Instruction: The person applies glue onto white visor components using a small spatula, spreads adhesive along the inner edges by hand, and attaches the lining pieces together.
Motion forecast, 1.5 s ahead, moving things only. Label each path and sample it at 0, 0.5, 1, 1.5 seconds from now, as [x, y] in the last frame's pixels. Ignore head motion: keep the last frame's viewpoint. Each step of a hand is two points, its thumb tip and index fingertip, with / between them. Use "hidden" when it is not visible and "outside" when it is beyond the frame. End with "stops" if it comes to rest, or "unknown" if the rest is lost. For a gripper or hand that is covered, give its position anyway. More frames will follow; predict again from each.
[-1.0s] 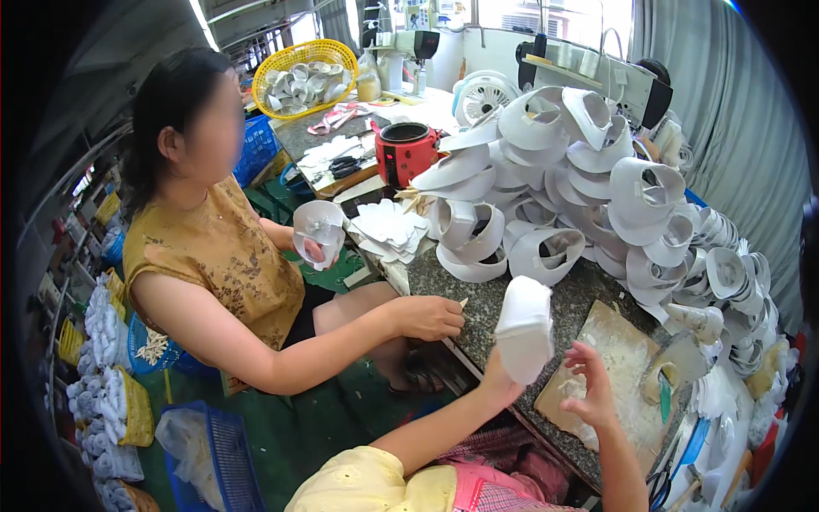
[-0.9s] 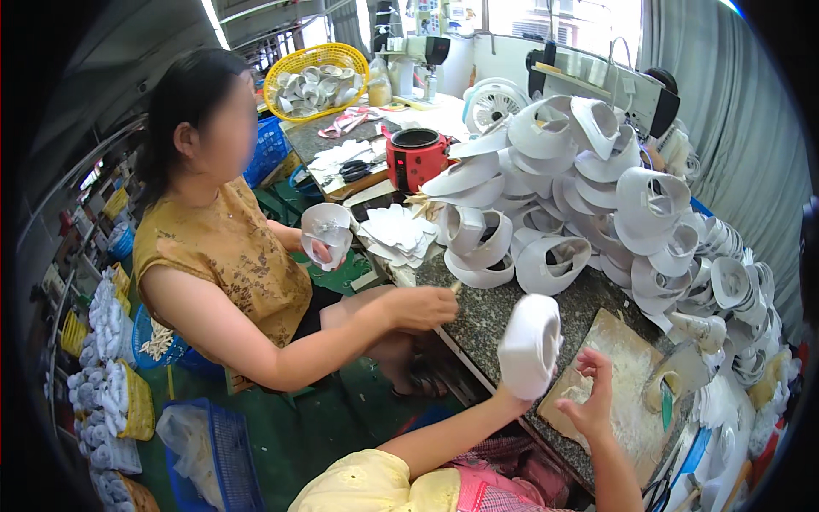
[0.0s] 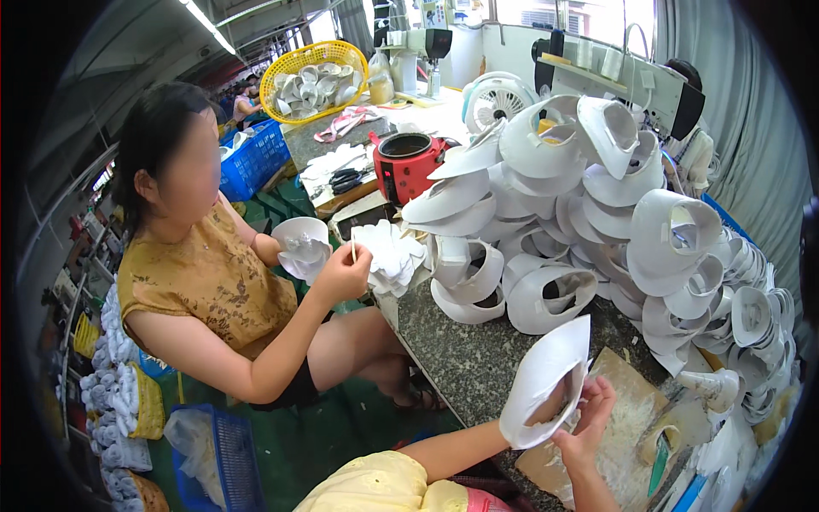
white fabric visor piece: [545, 381] [620, 362] [623, 381] [603, 393]
left hand: [577, 380]/[581, 376] [566, 377]/[569, 366] [578, 378]/[574, 332] [558, 382]/[556, 375]
right hand: [542, 431]/[595, 378] [618, 381]/[631, 374] [623, 412]/[641, 395] [619, 470]/[648, 453]

